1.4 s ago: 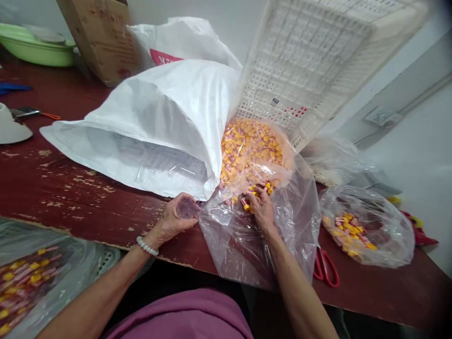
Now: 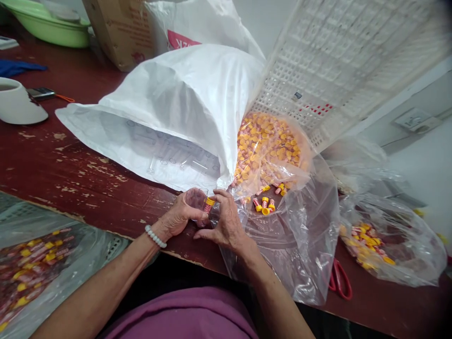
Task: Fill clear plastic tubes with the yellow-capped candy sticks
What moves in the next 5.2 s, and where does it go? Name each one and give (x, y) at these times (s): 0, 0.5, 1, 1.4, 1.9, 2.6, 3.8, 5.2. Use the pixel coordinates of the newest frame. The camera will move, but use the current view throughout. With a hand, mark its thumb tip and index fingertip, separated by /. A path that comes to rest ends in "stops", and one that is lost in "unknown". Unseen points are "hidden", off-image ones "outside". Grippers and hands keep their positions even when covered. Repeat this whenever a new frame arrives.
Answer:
bunch of clear plastic tubes: (198, 202) (200, 200) (203, 204) (207, 210) (207, 208) (209, 205) (208, 209) (208, 209)
yellow-capped candy stick: (208, 205) (213, 204) (216, 207) (220, 215) hidden hidden hidden hidden
left hand: (208, 217)/(205, 200) (214, 218)/(206, 197) (218, 219)/(210, 201) (217, 223)/(214, 208) (216, 223)/(211, 206) (218, 220)/(212, 204) (217, 223)/(211, 206) (216, 220)/(210, 208)
right hand: (199, 229)/(210, 200) (248, 204)/(255, 195) (272, 209)/(270, 207) (230, 206)/(227, 207) (231, 226)/(214, 203) (258, 208)/(254, 196) (235, 218)/(219, 209) (210, 215)/(211, 205)

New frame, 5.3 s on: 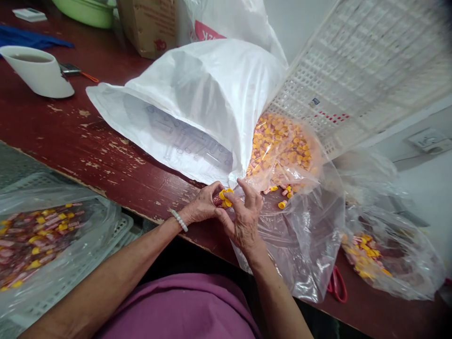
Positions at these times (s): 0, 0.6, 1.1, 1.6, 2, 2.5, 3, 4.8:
bunch of clear plastic tubes: (222, 200) (222, 196) (222, 199) (223, 201) (223, 199) (220, 193) (207, 212) hidden
left hand: (229, 209)/(223, 198) (224, 207)/(224, 195) (226, 212)/(225, 195) (227, 212)/(225, 198) (225, 211)/(222, 199) (225, 212)/(222, 197) (214, 227)/(218, 213) unknown
right hand: (219, 208)/(223, 194) (209, 211)/(215, 198) (279, 201)/(284, 198) (246, 195)/(240, 185) (243, 199)/(231, 186) (235, 209)/(233, 182) (205, 233)/(207, 196) (208, 157)/(199, 150)

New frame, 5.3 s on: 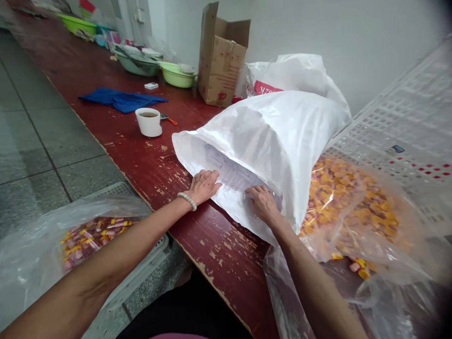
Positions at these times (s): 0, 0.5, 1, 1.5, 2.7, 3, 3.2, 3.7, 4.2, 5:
bunch of clear plastic tubes: hidden hidden (228, 201) (216, 216) (229, 214) (234, 226) (234, 236) (219, 231) (250, 255) (269, 285)
left hand: (219, 185)/(219, 179) (217, 192)/(224, 183) (227, 206)/(228, 193) (222, 204)/(224, 206) (234, 226)/(238, 202) (244, 239)/(242, 215) (241, 247)/(239, 224) (235, 246)/(229, 228) (262, 274)/(261, 251) (279, 311)/(284, 292)
right hand: (254, 199)/(246, 193) (247, 201)/(246, 189) (231, 209)/(233, 198) (229, 217)/(219, 212) (225, 220)/(227, 203) (244, 224)/(246, 208) (245, 233)/(237, 224) (312, 268)/(307, 250) (313, 269)/(309, 260) (303, 304)/(299, 290)

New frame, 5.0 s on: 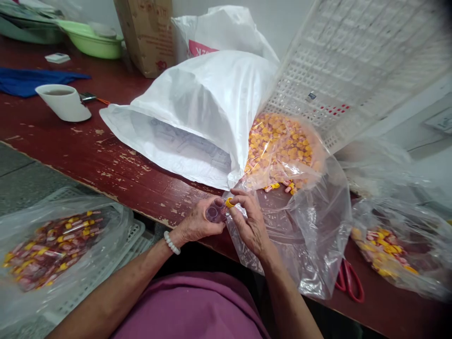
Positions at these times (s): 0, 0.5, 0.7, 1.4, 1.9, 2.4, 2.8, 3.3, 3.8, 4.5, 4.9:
bunch of clear plastic tubes: (215, 212) (214, 203) (212, 203) (226, 211) (223, 209) (218, 206) (227, 212) (227, 211) (215, 203) (216, 204) (225, 210)
yellow-capped candy stick: (228, 204) (222, 199) (219, 199) (235, 207) hidden hidden hidden hidden hidden hidden hidden
left hand: (223, 224)/(226, 212) (225, 218)/(222, 211) (224, 215)/(219, 208) (234, 226)/(235, 213) (226, 223)/(229, 209) (223, 218)/(224, 205) (231, 219)/(230, 214) (230, 221)/(231, 213) (219, 215)/(220, 203) (220, 217)/(221, 203) (221, 221)/(228, 210)
right hand: (232, 210)/(231, 204) (253, 202)/(253, 192) (272, 183)/(270, 183) (246, 206)/(245, 207) (231, 223)/(234, 207) (264, 190)/(264, 190) (235, 215)/(234, 208) (233, 224)/(222, 212) (263, 191)/(259, 185) (257, 183)/(253, 182) (249, 197)/(250, 193)

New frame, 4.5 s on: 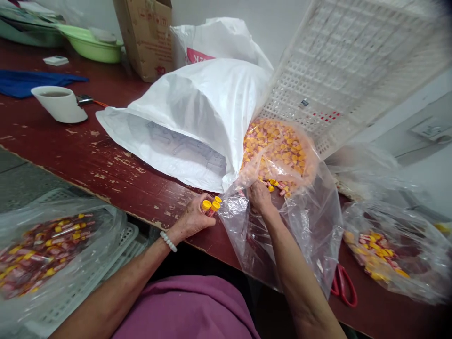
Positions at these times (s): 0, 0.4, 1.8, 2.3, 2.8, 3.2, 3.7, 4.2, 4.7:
bunch of clear plastic tubes: (210, 206) (218, 213) (140, 239) hidden hidden hidden hidden hidden hidden
left hand: (213, 219)/(215, 205) (214, 223)/(221, 213) (156, 241)/(157, 231) unknown
right hand: (251, 186)/(248, 185) (242, 199)/(243, 195) (147, 254)/(143, 217) (158, 233)/(153, 217) (170, 210)/(166, 200) (210, 163)/(208, 157) (206, 174)/(203, 173) (204, 169)/(204, 166) (199, 158)/(205, 151)

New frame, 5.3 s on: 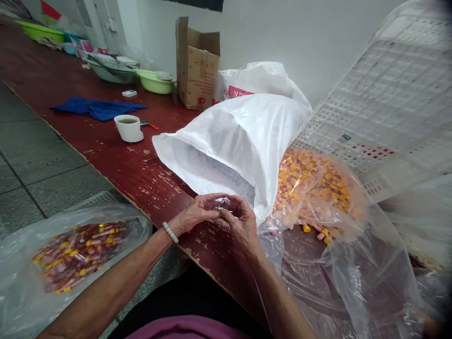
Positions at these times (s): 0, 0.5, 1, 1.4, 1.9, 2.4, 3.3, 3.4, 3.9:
bunch of clear plastic tubes: (221, 205) (214, 217) (207, 202) (216, 205) (221, 209) (234, 226) (246, 241) (246, 243) (251, 250)
left hand: (227, 215)/(233, 197) (220, 215)/(227, 208) (217, 211)/(220, 197) (225, 214)/(222, 196) (236, 221)/(231, 202) (245, 236)/(242, 224) (251, 254)/(253, 242) (248, 253)/(254, 243) (253, 260)/(260, 251)
right hand: (223, 209)/(227, 198) (229, 228)/(215, 221) (247, 190)/(242, 192) (222, 204)/(227, 197) (245, 223)/(243, 217) (292, 218)/(292, 212) (280, 249)/(273, 247) (279, 251)/(270, 250) (292, 239)/(289, 230)

